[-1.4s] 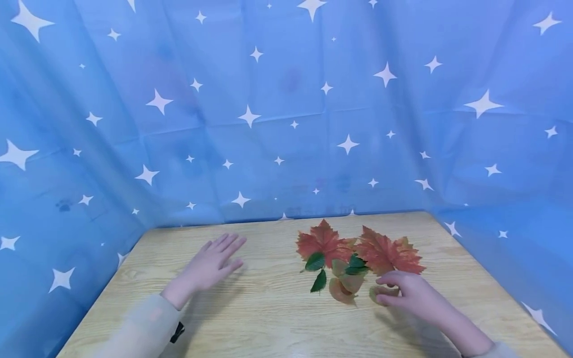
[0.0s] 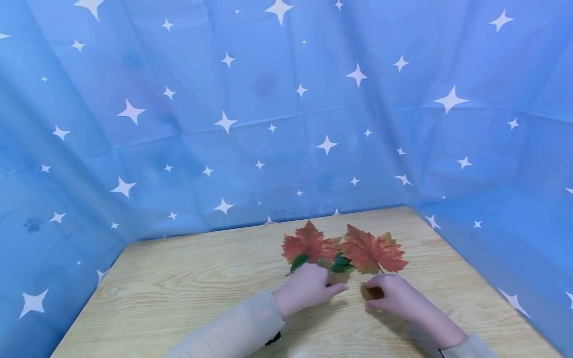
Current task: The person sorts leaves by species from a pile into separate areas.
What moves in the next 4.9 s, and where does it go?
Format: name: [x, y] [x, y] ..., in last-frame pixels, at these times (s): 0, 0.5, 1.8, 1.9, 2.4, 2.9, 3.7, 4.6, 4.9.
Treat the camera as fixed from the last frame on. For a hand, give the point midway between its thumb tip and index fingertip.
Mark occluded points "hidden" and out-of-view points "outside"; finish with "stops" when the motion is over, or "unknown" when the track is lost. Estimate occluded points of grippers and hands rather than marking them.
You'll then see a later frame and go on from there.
small orange-red leaf: [328, 290] [329, 286] [319, 285] [315, 289] [310, 296] [310, 285] [254, 248] [188, 249] [186, 258]
small orange-red leaf: [371, 291] [372, 289] [364, 297] [363, 297] [361, 300] stops
left hand: [343, 294] [342, 297] [340, 284] [338, 283] [326, 287] [324, 278] [265, 242] [197, 245] [195, 254]
right hand: [374, 299] [376, 295] [371, 285] [370, 287] [370, 294] stops

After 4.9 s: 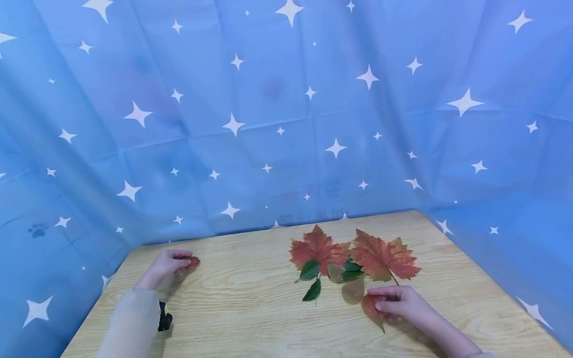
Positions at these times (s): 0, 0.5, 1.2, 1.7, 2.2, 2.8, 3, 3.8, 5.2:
small orange-red leaf: [372, 307] [373, 306] [363, 290] [332, 258] [296, 245] [262, 237] [252, 239] [226, 247] [214, 263]
right hand: [382, 299] [382, 298] [373, 285] [342, 253] [306, 241] [271, 232] [261, 233] [236, 240] [224, 260]

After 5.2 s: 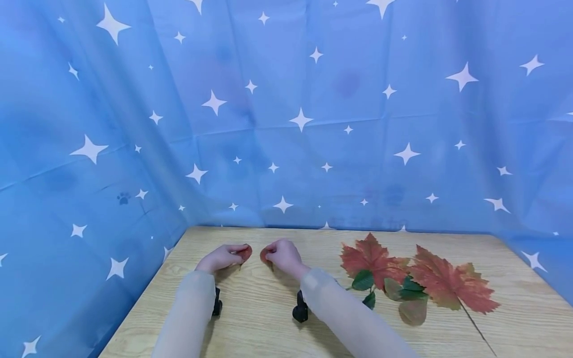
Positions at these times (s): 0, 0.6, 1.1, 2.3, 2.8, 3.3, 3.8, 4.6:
left hand: [256, 254] [256, 254] [256, 254] [252, 241] [249, 241] [256, 229] [315, 238] [403, 277]
right hand: [275, 254] [280, 260] [276, 257] [274, 248] [305, 243] [364, 257] [415, 286] [431, 322]

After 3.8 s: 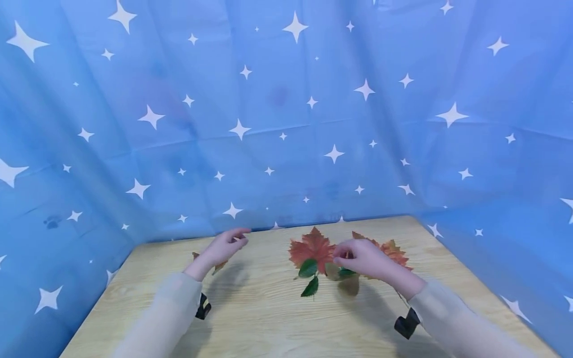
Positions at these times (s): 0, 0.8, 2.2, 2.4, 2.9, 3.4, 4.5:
small orange-red leaf: [332, 271] [332, 271] [336, 270] [336, 270] [335, 265] [329, 259] [299, 251]
small orange-red leaf: [348, 286] [348, 286] [353, 290] [352, 289] [350, 283] [353, 289] [352, 298]
left hand: [260, 235] [336, 257] [343, 273] [345, 272] [346, 265] [343, 254] [316, 242]
right hand: [343, 262] [357, 289] [361, 297] [362, 296] [365, 283] [364, 279] [362, 287]

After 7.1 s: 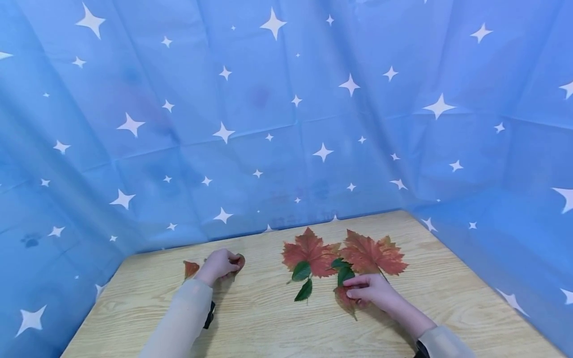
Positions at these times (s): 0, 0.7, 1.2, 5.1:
small orange-red leaf: [346, 300] [346, 299] [335, 276] [249, 261]
left hand: [250, 264] [248, 264] [248, 264] [257, 241]
right hand: [355, 289] [355, 289] [344, 270] unknown

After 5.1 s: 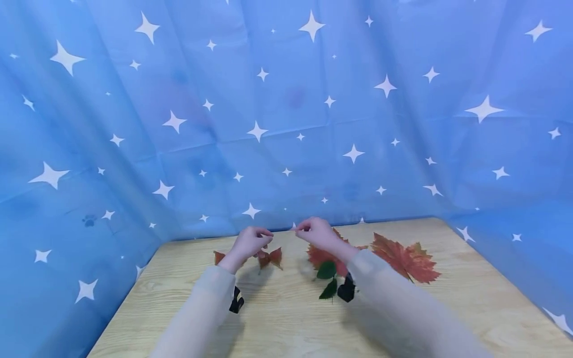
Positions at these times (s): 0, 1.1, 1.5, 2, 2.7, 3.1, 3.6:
small green leaf: hidden [327, 270] [327, 270] [328, 272] [328, 272] [329, 268] [309, 265]
left hand: [285, 238] [341, 263] [342, 265] [343, 268] [343, 268] [342, 266] [324, 262]

